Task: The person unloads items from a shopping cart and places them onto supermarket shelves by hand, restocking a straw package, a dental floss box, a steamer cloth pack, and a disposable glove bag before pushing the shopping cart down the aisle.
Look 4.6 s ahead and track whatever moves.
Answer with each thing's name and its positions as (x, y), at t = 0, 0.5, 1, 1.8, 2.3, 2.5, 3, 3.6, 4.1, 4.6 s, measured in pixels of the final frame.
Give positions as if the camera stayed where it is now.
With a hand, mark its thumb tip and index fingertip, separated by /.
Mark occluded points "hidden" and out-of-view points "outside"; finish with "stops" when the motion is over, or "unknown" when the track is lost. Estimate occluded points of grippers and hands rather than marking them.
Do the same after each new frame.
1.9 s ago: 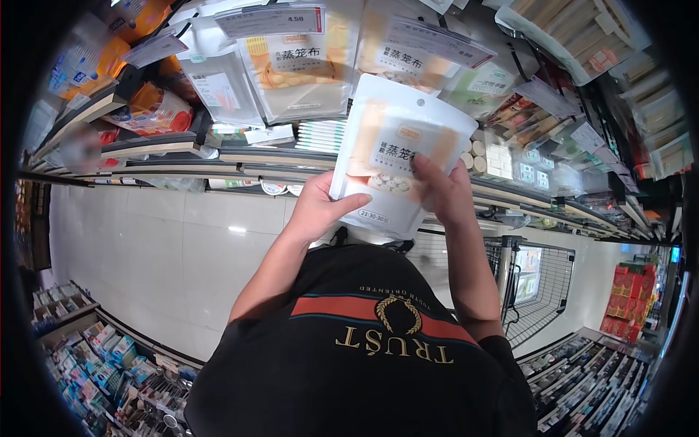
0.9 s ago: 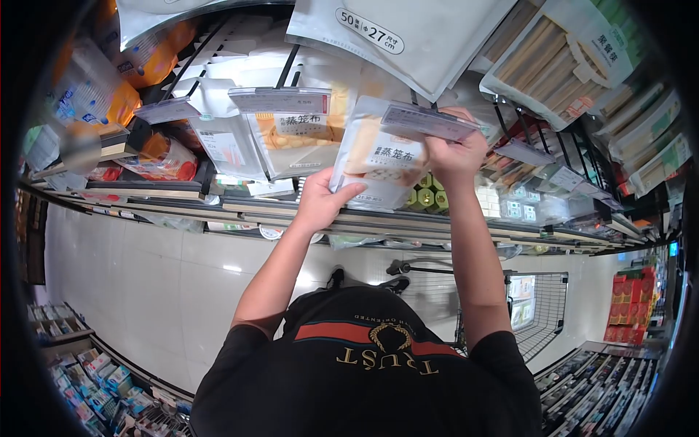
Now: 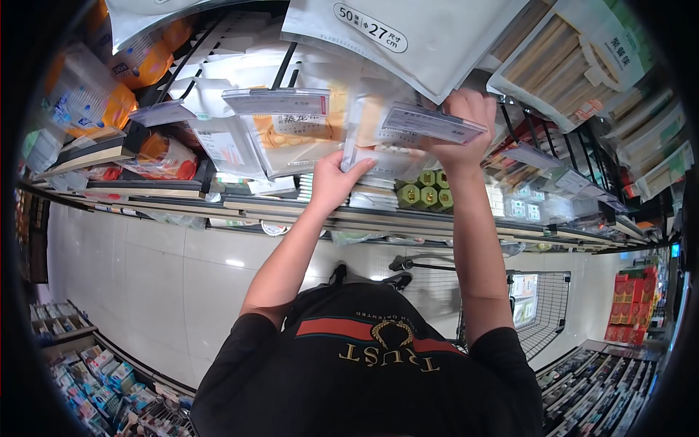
left hand: (371, 163)/(365, 159) (358, 179)/(348, 181) (389, 273)/(386, 281) (577, 351)/(572, 391) (593, 366)/(588, 392) (596, 371)/(591, 395) (572, 380)/(567, 381) (607, 363)/(599, 375) (604, 358)/(595, 368) (525, 308)/(538, 306)
right hand: (436, 98)/(439, 91) (442, 149)/(447, 134) (399, 300)/(402, 293) (446, 324)/(449, 318) (462, 333)/(466, 327) (466, 337)/(468, 332) (469, 339)/(468, 335) (472, 340)/(470, 338) (474, 338)/(472, 336) (448, 392)/(446, 390)

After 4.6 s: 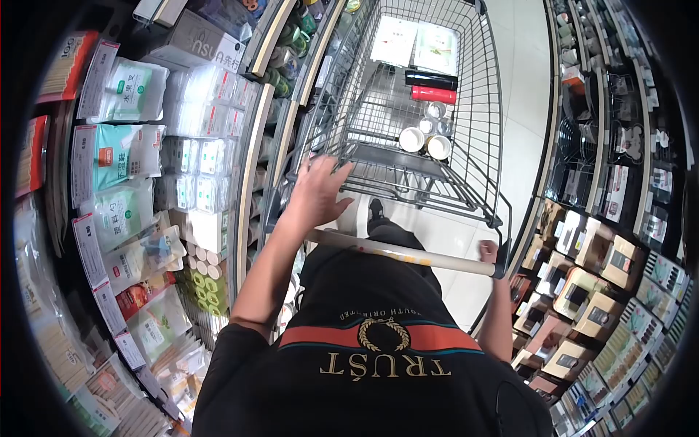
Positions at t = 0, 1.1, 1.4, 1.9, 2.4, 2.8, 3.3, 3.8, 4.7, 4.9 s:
green and white disposable glove bag: (437, 48) (437, 48) (437, 48) (437, 48) (437, 48) (444, 47) (446, 36) (458, 68) (268, 244) (262, 256)
wire shopping cart: (413, 115) (411, 97) (413, 90) (407, 86) (394, 79) (393, 75) (387, 72) (389, 77) (384, 98) (384, 98)
left hand: (347, 194)/(351, 165) (349, 167)/(355, 151) (346, 167)/(359, 150) (349, 167)/(359, 148) (347, 159)/(358, 144) (345, 161)/(357, 143) (338, 161)/(348, 145) (347, 169)/(345, 138) (211, 326)/(213, 299) (216, 335)/(214, 310)
right hand: (479, 246)/(479, 243) (435, 191)/(443, 185) (437, 187)/(440, 178) (430, 84)/(437, 77) (405, 56)/(419, 57) (421, 53)/(428, 53) (455, 30)/(453, 27) (454, 49)/(446, 39) (249, 346)/(244, 351) (231, 356)/(226, 362)

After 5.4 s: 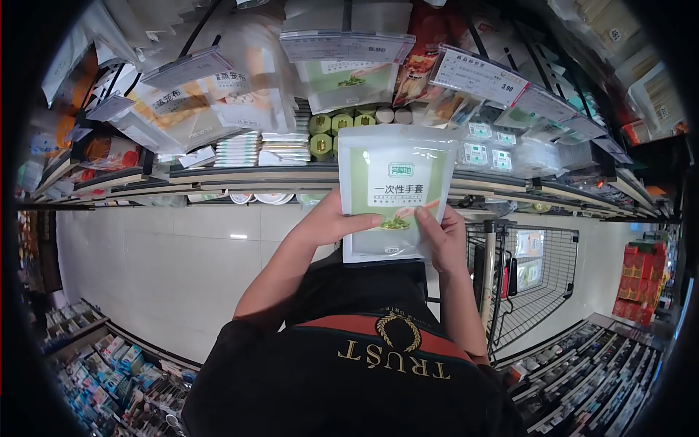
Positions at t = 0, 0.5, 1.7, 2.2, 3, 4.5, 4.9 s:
green and white disposable glove bag: (393, 193) (398, 200) (376, 194) (380, 186) (369, 181) stops
left hand: (376, 220)/(385, 192) (374, 160)/(376, 151) (343, 155)/(349, 147) (350, 186)/(357, 177) (351, 202)/(323, 159) (337, 183)/(351, 176) (339, 183)/(353, 176)
right hand: (420, 210)/(413, 209) (422, 222)/(418, 219) (405, 195)/(397, 188) (406, 191)/(400, 186) (385, 203)/(383, 193) (396, 195)/(393, 182) (407, 193)/(398, 185)

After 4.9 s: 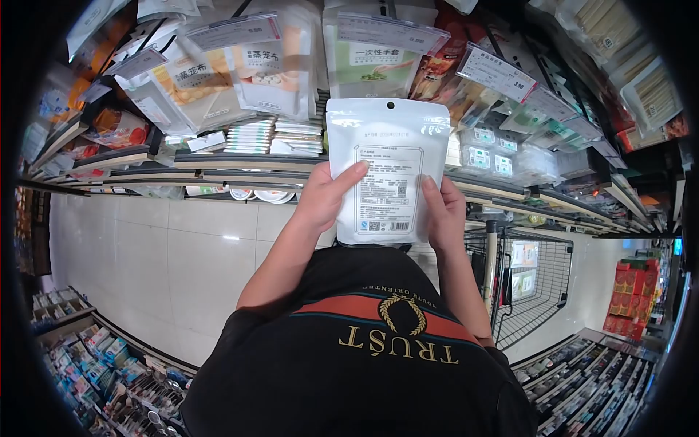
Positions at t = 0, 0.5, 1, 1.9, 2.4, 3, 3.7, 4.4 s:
green and white disposable glove bag: (386, 170) (380, 174) (384, 173) (412, 167) (395, 166) (370, 144) (363, 106) (368, 90)
right hand: (424, 179)/(414, 173) (424, 181)/(409, 182) (426, 183)/(413, 181) (437, 163)/(433, 150) (421, 157)/(414, 142) (393, 92)/(404, 91) (398, 60)/(405, 47) (398, 26)/(402, 21)

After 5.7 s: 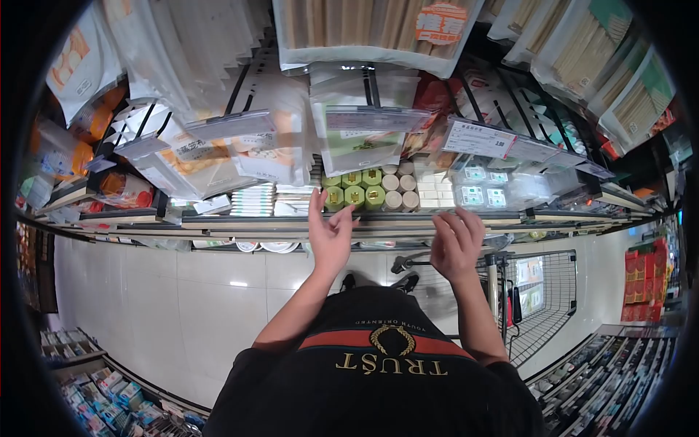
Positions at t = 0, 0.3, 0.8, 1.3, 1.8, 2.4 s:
wire shopping cart: (524, 295) (524, 295) (526, 304) (533, 309) (540, 319) (544, 322)
left hand: (348, 212)/(319, 192) (382, 242)/(382, 227) (450, 293)/(456, 287) (510, 295)/(515, 290) (494, 306)/(497, 300) (495, 311)/(499, 302)
right hand: (444, 232)/(437, 217) (513, 296)/(524, 288) (502, 341)/(512, 344) (496, 341)/(497, 349) (492, 344)/(491, 349) (500, 348)/(498, 352)

